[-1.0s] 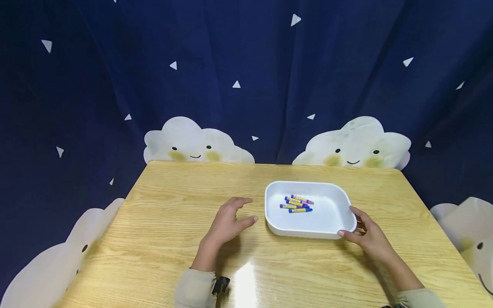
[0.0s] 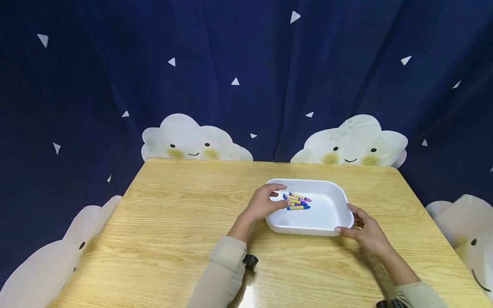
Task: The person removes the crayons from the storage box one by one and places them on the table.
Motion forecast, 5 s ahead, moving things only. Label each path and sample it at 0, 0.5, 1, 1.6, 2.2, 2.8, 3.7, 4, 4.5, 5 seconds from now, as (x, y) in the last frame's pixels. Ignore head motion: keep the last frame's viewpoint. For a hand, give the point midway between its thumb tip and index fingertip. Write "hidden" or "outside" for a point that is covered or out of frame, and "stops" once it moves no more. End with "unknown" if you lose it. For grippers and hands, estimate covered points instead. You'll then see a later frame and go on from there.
lavender crayon with yellow wrapper: (300, 197) (300, 197) (300, 197) (301, 195) (304, 198) (304, 199) (310, 194) (306, 191) (287, 189) (258, 189)
left hand: (290, 195) (294, 191) (295, 194) (293, 197) (299, 199) (298, 202) (303, 194) (298, 192) (279, 189) (252, 189)

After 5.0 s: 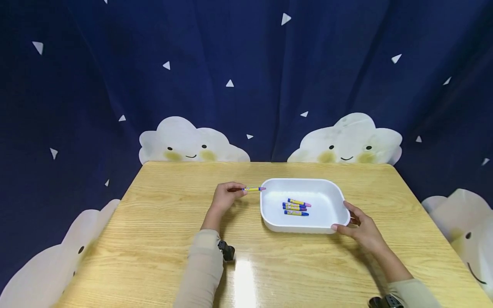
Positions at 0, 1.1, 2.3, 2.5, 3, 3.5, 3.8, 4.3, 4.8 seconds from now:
lavender crayon with yellow wrapper: (254, 189) (237, 195) hidden hidden (236, 195) stops
left hand: (248, 189) (232, 194) (254, 186) (262, 185) (281, 184) (294, 188) (297, 190) (299, 197) (298, 204)

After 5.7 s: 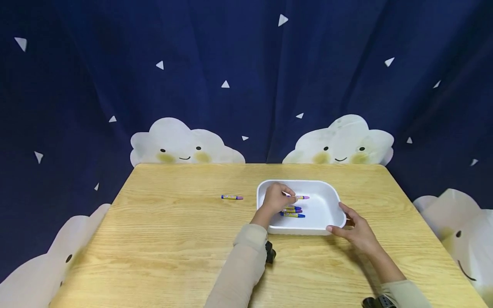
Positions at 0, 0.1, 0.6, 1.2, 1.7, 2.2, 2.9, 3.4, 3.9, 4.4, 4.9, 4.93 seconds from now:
pink crayon with yellow wrapper: (297, 198) (298, 199) (296, 199) (282, 200) (257, 202) (237, 204) (234, 206) stops
left hand: (297, 198) (298, 198) (295, 199) (279, 201) (253, 204) (233, 205) (231, 206) (232, 205) (239, 198) (263, 198) (283, 197) (284, 196)

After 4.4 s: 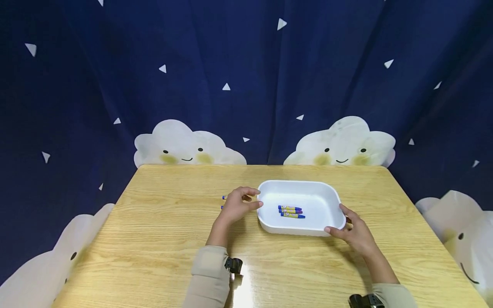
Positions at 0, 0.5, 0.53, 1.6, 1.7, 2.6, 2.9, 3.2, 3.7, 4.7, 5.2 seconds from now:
blue crayon with yellow wrapper: (290, 208) (290, 208) (290, 208) (290, 208) (290, 208) (294, 207) (294, 207) (295, 206) (299, 201) (277, 206) (255, 210)
left hand: (263, 198) (283, 197) (284, 197) (292, 203) (291, 204) (291, 209) (292, 211) (294, 208) (298, 202) (271, 209) (249, 211)

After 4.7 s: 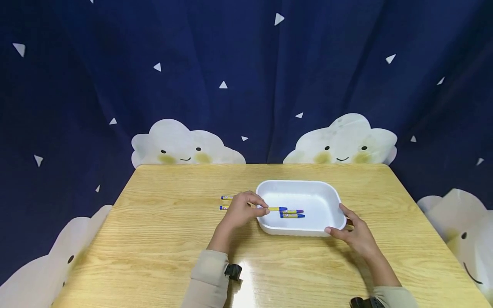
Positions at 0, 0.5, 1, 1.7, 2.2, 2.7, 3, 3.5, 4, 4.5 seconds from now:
blue crayon with yellow wrapper: (274, 209) (252, 213) (235, 215) (232, 219) (232, 219) (228, 218) stops
left hand: (270, 210) (248, 212) (231, 215) (229, 217) (229, 213) (237, 204) (250, 199) (275, 197) (292, 201) (295, 206)

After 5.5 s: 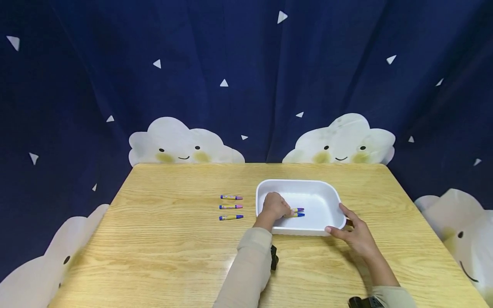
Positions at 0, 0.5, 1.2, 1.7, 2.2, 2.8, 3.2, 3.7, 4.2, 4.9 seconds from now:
dark purple crayon with yellow wrapper: (293, 210) (296, 205) (299, 209) (290, 215) (271, 220) (237, 224) (233, 226) (232, 227) (228, 229) (228, 229)
left hand: (293, 213) (296, 206) (298, 210) (287, 217) (269, 221) (235, 225) (231, 227) (231, 227) (242, 215) (278, 203)

